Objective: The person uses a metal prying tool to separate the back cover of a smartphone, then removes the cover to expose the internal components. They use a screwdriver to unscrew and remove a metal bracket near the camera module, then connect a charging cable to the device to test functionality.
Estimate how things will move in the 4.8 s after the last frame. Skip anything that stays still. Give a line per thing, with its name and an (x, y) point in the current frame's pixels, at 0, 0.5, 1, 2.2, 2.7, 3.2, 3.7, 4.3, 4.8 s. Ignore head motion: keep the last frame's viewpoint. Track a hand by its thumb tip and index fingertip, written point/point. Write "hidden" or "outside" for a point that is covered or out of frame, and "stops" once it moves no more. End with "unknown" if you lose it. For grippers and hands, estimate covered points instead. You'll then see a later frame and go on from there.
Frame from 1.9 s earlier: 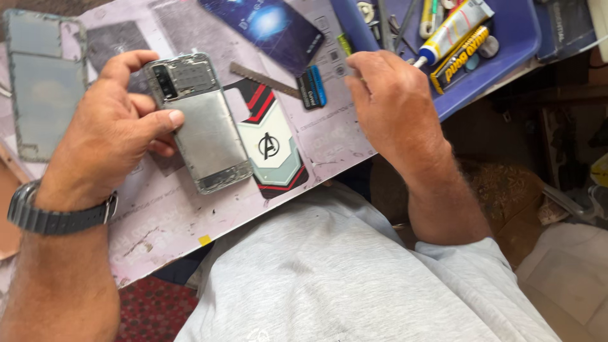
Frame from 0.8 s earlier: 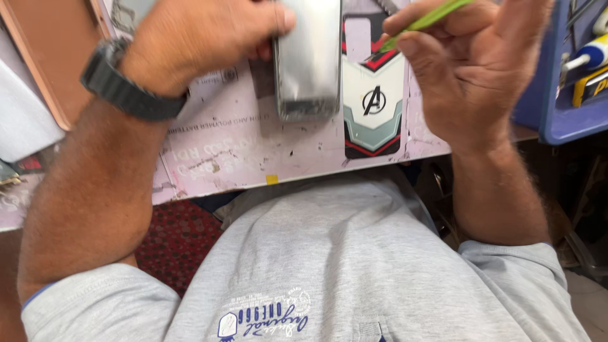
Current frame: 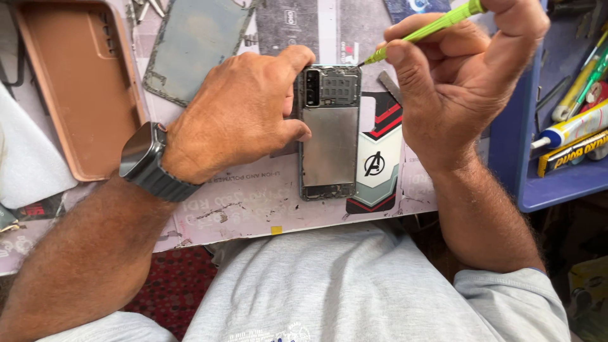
opened smartphone: (330, 132) (332, 133) (331, 135) (341, 116) (332, 119) (337, 121) (337, 111) (325, 116) (311, 120)
green screwdriver: (427, 29) (351, 40) (375, 102) (431, 80) stops
metal tweezers: hidden hidden hidden hidden outside hidden hidden (429, 92) (456, 79)
left hand: (309, 133)/(304, 68) (311, 130)/(299, 71) (310, 126)/(299, 67) (335, 136)/(311, 57) (319, 113)/(307, 56) (336, 116)/(312, 48) (364, 139)/(328, 29) (339, 150)/(322, 42) (291, 145)/(311, 30)
right hand: (397, 42)/(480, 4) (358, 57)/(418, 12) (386, 120)/(403, 71) (417, 103)/(433, 99) (442, 149)/(461, 148) (540, 98)/(562, 78) unknown

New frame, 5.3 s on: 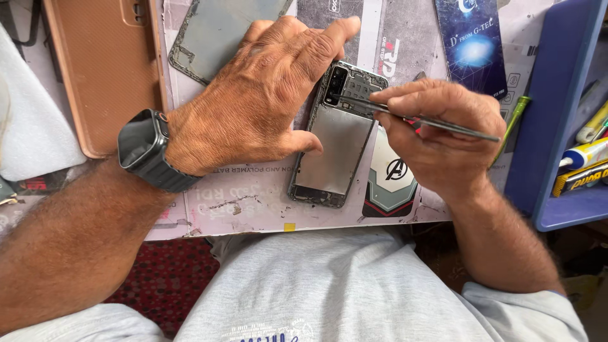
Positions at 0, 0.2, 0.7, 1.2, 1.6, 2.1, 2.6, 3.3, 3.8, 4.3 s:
metal tweezers: (420, 119) (407, 99) (412, 88) (413, 86) (410, 82) (417, 80) (409, 93) (415, 89) (433, 93) (399, 108)
left hand: (317, 150)/(352, 22) (318, 151)/(349, 12) (320, 150)/(344, 6) (321, 151)/(344, 5) (322, 152)/(345, 11) (321, 154)/(344, 10) (321, 154)/(345, 10) (320, 156)/(348, 8) (319, 155)/(350, 14) (332, 97)/(346, 65)
right hand: (381, 112)/(398, 107) (374, 98)/(393, 93) (380, 87)/(395, 82) (387, 77)/(403, 73) (381, 79)/(399, 74) (380, 74)/(400, 70) (373, 86)/(394, 81) (378, 78)/(399, 77) (391, 76)/(411, 73) (361, 137)/(387, 87)

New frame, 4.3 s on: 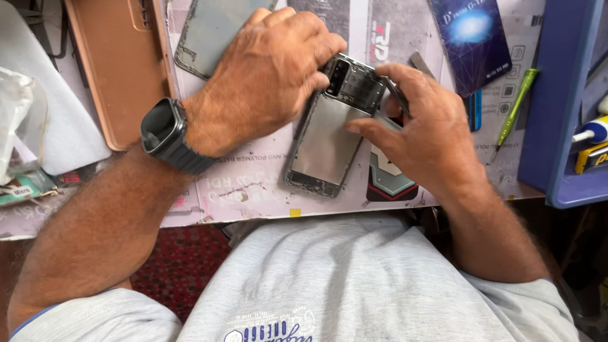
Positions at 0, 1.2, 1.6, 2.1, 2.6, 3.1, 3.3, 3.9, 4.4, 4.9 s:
metal tweezers: (393, 91) (405, 95) (404, 95) (405, 103) (404, 104) (409, 103) (410, 103) (417, 109) (425, 109) (433, 110)
left hand: (328, 86)/(338, 53) (331, 55)/(327, 55) (331, 66)/(335, 52) (336, 51)/(340, 46) (328, 52)/(325, 55) (334, 60)/(327, 57) (344, 49)/(338, 49) (333, 50)/(328, 53) (348, 38)/(336, 40) (333, 40)/(332, 36)
right hand: (360, 124)/(383, 73) (345, 128)/(376, 77) (343, 127)/(376, 76) (345, 123)/(375, 72) (342, 127)/(375, 75) (344, 128)/(377, 75) (344, 128)/(376, 74) (345, 133)/(378, 78) (348, 132)/(379, 77) (354, 132)/(385, 78)

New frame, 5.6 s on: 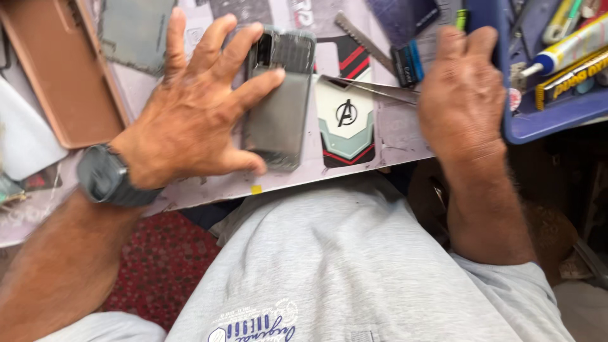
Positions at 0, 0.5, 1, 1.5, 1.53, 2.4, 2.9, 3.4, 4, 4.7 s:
opened smartphone: (279, 99) (276, 100) (279, 98) (267, 83) (267, 83) (281, 103) (284, 101) (288, 102) (288, 113) (286, 99)
green screwdriver: (461, 21) (436, 51) (352, 90) (398, 49) (396, 45) outside (346, 0) (324, 12) (306, 25) hidden
left hand: (257, 173)/(276, 78) (262, 161)/(265, 33) (262, 171)/(273, 45) unknown
right hand: (438, 58)/(442, 44) (434, 73)/(446, 62) (359, 91)/(365, 79) (367, 58)/(372, 61) (364, 59)/(366, 58) (328, 0)/outside (325, 7)/outside (301, 19)/outside (300, 25)/outside (273, 28)/(271, 2)

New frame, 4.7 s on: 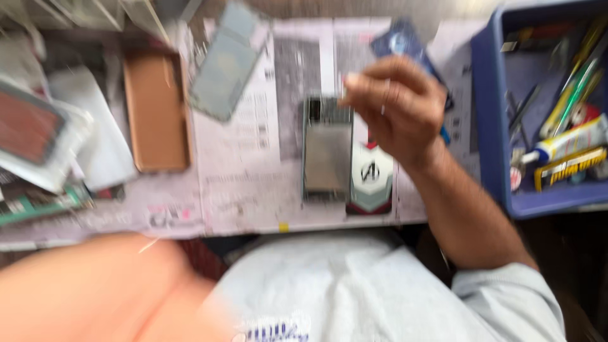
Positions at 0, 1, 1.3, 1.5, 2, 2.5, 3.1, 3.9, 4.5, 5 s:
left hand: (279, 202)/(257, 150) (252, 332)/(242, 313) outside/(252, 340) (296, 242)/(301, 236) (313, 98)/(315, 88) (315, 100)/(315, 97) (313, 104)/(317, 95) (245, 96)/(213, 64) (255, 137)/(210, 124) (197, 149)/(172, 152)
right hand: (342, 98)/(349, 82) (342, 99)/(351, 76) (354, 88)/(354, 75) (360, 88)/(364, 76) (354, 86)/(362, 71) (357, 89)/(363, 70) (355, 83)/(359, 68) (352, 86)/(360, 65) (349, 83)/(357, 63) (358, 88)/(363, 69)

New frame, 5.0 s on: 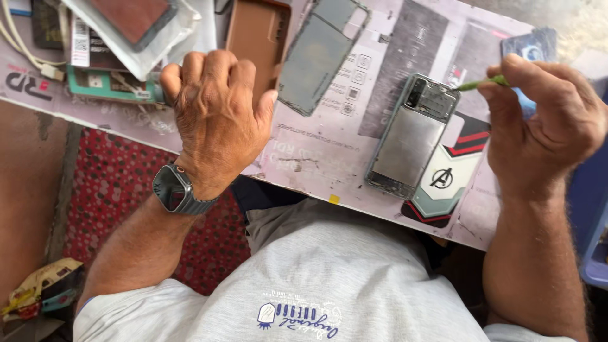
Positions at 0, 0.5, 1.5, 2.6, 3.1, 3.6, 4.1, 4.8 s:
green screwdriver: (483, 84) (479, 83) (480, 87) (494, 87) (497, 84) (505, 86) (513, 88) (486, 87)
left hand: (273, 92)/(249, 86) (281, 107)/(267, 118) (451, 75)/(458, 67) (439, 80)/(456, 74) (440, 81)/(457, 76) (437, 82)/(455, 74) (437, 89)/(458, 73) (356, 102)/(363, 85)
right hand: (486, 90)/(505, 72) (479, 89)/(502, 69) (483, 83)/(503, 65) (485, 91)/(513, 70) (497, 86)/(526, 60) (505, 87)/(539, 67) (519, 89)/(559, 67) (486, 88)/(525, 65)

